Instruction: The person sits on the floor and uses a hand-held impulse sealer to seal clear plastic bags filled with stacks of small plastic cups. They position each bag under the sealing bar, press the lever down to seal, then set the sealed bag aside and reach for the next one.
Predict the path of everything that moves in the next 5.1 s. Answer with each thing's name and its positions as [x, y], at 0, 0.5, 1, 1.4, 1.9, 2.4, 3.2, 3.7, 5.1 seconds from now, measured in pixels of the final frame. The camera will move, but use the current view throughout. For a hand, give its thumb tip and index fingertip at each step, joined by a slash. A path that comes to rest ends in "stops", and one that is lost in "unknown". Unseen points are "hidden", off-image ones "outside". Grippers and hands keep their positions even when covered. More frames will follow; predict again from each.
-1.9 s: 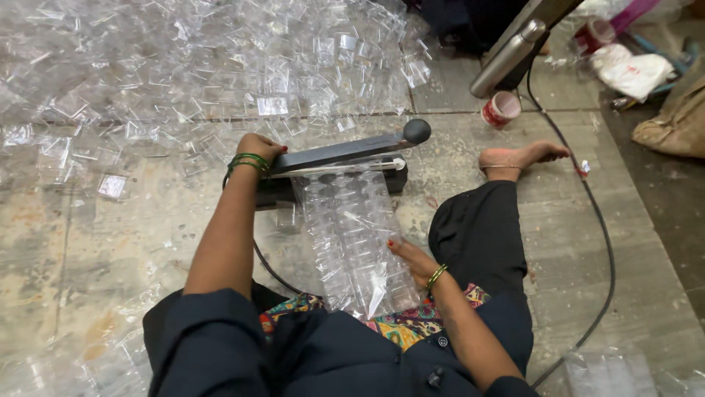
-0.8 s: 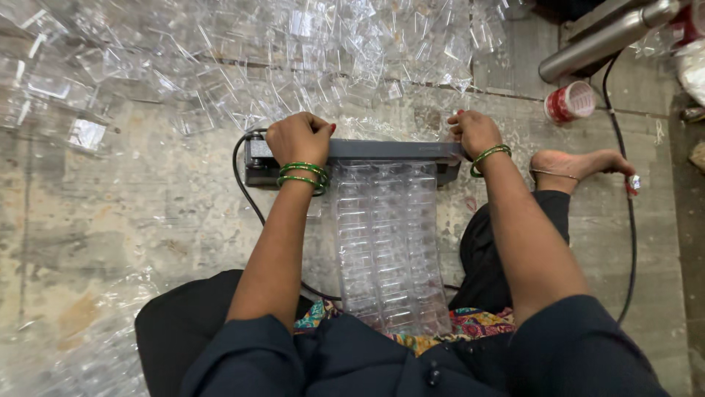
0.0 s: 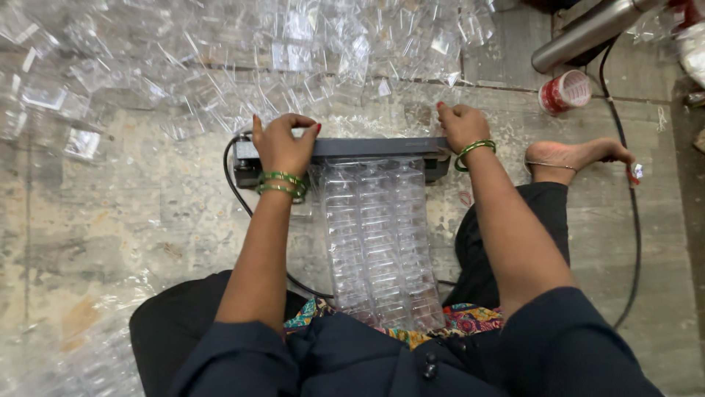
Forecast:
clear bag of stacked plastic cups: [380, 240] [376, 229] [464, 269] [523, 358] outside outside outside outside outside
left hand: [320, 125]/[309, 123] [359, 232]/[312, 209] [397, 294]/[394, 230] [421, 322]/[451, 264] [273, 246]/[282, 197] [238, 192]/[247, 199] [235, 269]/[243, 235] [22, 353]/outside outside
right hand: [439, 104]/[443, 121] [464, 82]/[467, 73] [460, 273]/[460, 235] [460, 357]/[476, 316] outside outside/[538, 391] outside [619, 284]/[604, 273] [422, 225]/[421, 215]

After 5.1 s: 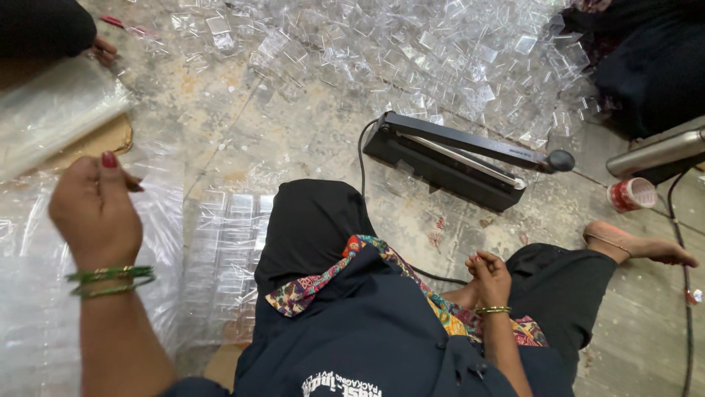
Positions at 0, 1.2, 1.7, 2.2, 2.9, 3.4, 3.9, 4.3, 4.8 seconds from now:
clear bag of stacked plastic cups: [127, 259] [133, 266] [63, 259] hidden [481, 215] [476, 215] [512, 260] [528, 283] [495, 273]
left hand: [109, 161]/[126, 189] [149, 161]/[137, 160] [28, 104]/[45, 131] outside [478, 160]/[466, 153] [472, 182]/[482, 184] [618, 200]/[626, 220] [609, 182]/[597, 179] [530, 172]/[523, 165]
right hand: [477, 254]/[478, 248] [486, 255]/[488, 249] [485, 255]/[486, 250] [557, 217]/[573, 199] [533, 260]/[549, 252] [578, 268]/[645, 236] [465, 284]/[472, 262] [549, 321]/[544, 304] [528, 297]/[521, 288]

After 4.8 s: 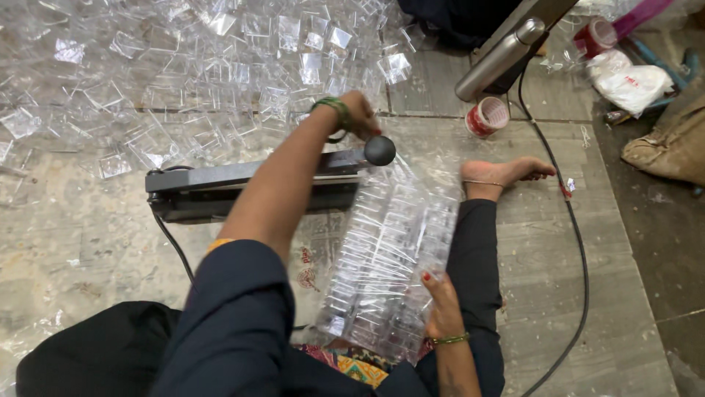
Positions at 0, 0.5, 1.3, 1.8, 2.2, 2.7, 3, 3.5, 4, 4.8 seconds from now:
clear bag of stacked plastic cups: [391, 259] [309, 260] [308, 264] [309, 265] [304, 266] [304, 268] [304, 268] [304, 268] [304, 268] [499, 380]
left hand: [379, 134]/[371, 128] [255, 138]/[248, 139] [251, 149]/[246, 151] [260, 150]/[251, 150] [254, 151]/[244, 153] [251, 159]/[241, 162] [253, 160]/[243, 162] [253, 162]/[244, 164] [262, 214]/[202, 183] [381, 358]/[397, 287]
right hand: [426, 277]/[421, 263] [348, 258]/[338, 244] [349, 266]/[345, 260] [365, 256]/[373, 237] [365, 96]/[386, 90] [365, 139]/[374, 149] [360, 143]/[374, 155] [357, 137]/[369, 148] [393, 149]/[411, 142] [457, 387]/[469, 352]

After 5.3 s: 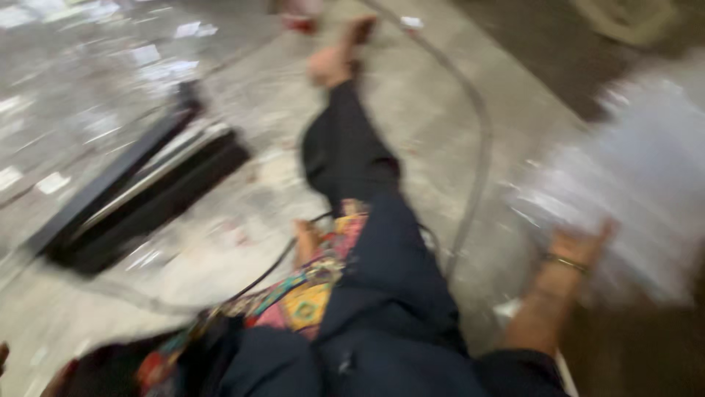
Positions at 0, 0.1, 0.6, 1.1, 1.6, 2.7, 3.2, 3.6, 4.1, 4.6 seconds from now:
clear bag of stacked plastic cups: [606, 204] [507, 207] stops
clear bag of stacked plastic cups: hidden hidden outside outside hidden [115, 256] [154, 244] [226, 216] [298, 146] [312, 144]
right hand: [612, 223]/[612, 217] [600, 204]/[601, 202] [367, 129]/[366, 128] [326, 147]/[327, 152] [318, 153]/[315, 154] [229, 86]/[219, 80] [268, 120]/[270, 121] [291, 228]/[272, 198] [364, 150]/[353, 134] [351, 147]/[344, 138]

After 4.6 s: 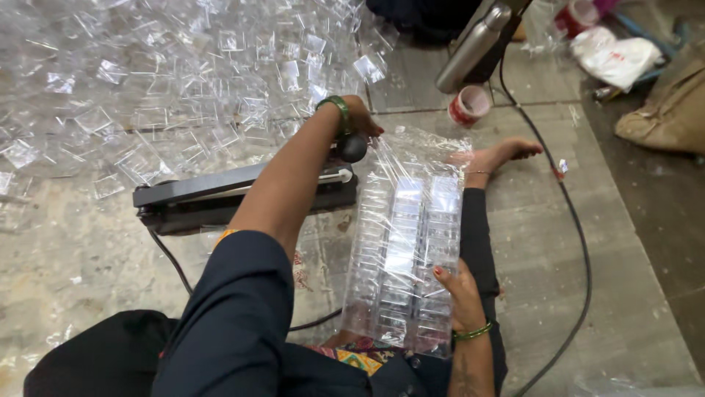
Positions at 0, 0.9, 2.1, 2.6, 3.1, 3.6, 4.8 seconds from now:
grey impulse sealer lever with black knob: [245, 178] [245, 178] [229, 183] [225, 182] [245, 185] [225, 188] [225, 188]
clear bag of stacked plastic cups: [405, 248] [282, 273] [284, 275] [284, 275] [284, 275] [294, 266] outside
left hand: [382, 139]/[360, 138] [237, 157]/[228, 158] [232, 172]/[228, 181] [225, 174]/[222, 181] [211, 159]/[199, 148] [279, 279]/[264, 275] [150, 304]/[161, 270]
right hand: [438, 271]/[434, 252] [329, 267]/[332, 264] [342, 142]/[359, 157] [348, 141]/[357, 154] [344, 124]/[363, 144] [328, 236]/[324, 228] outside

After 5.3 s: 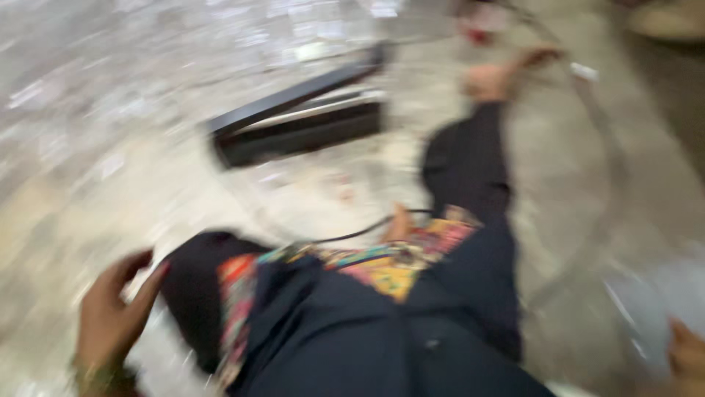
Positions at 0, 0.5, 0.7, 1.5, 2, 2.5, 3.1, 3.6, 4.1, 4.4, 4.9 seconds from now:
clear bag of stacked plastic cups: hidden outside outside outside outside hidden [289, 168] [351, 180] [373, 172] [380, 161] [457, 140]
left hand: [160, 275]/[145, 258] [56, 349]/outside [46, 334]/outside outside outside unknown
right hand: outside/[679, 273] [417, 105]/[412, 105] [343, 175]/[335, 160] [402, 181]/[399, 170] [403, 185]/[397, 176] [394, 178]/[387, 168] [344, 185]/[366, 115] [404, 111]/[393, 111] [470, 134]/[456, 107] [392, 200]/[408, 141] [399, 198]/[398, 167]

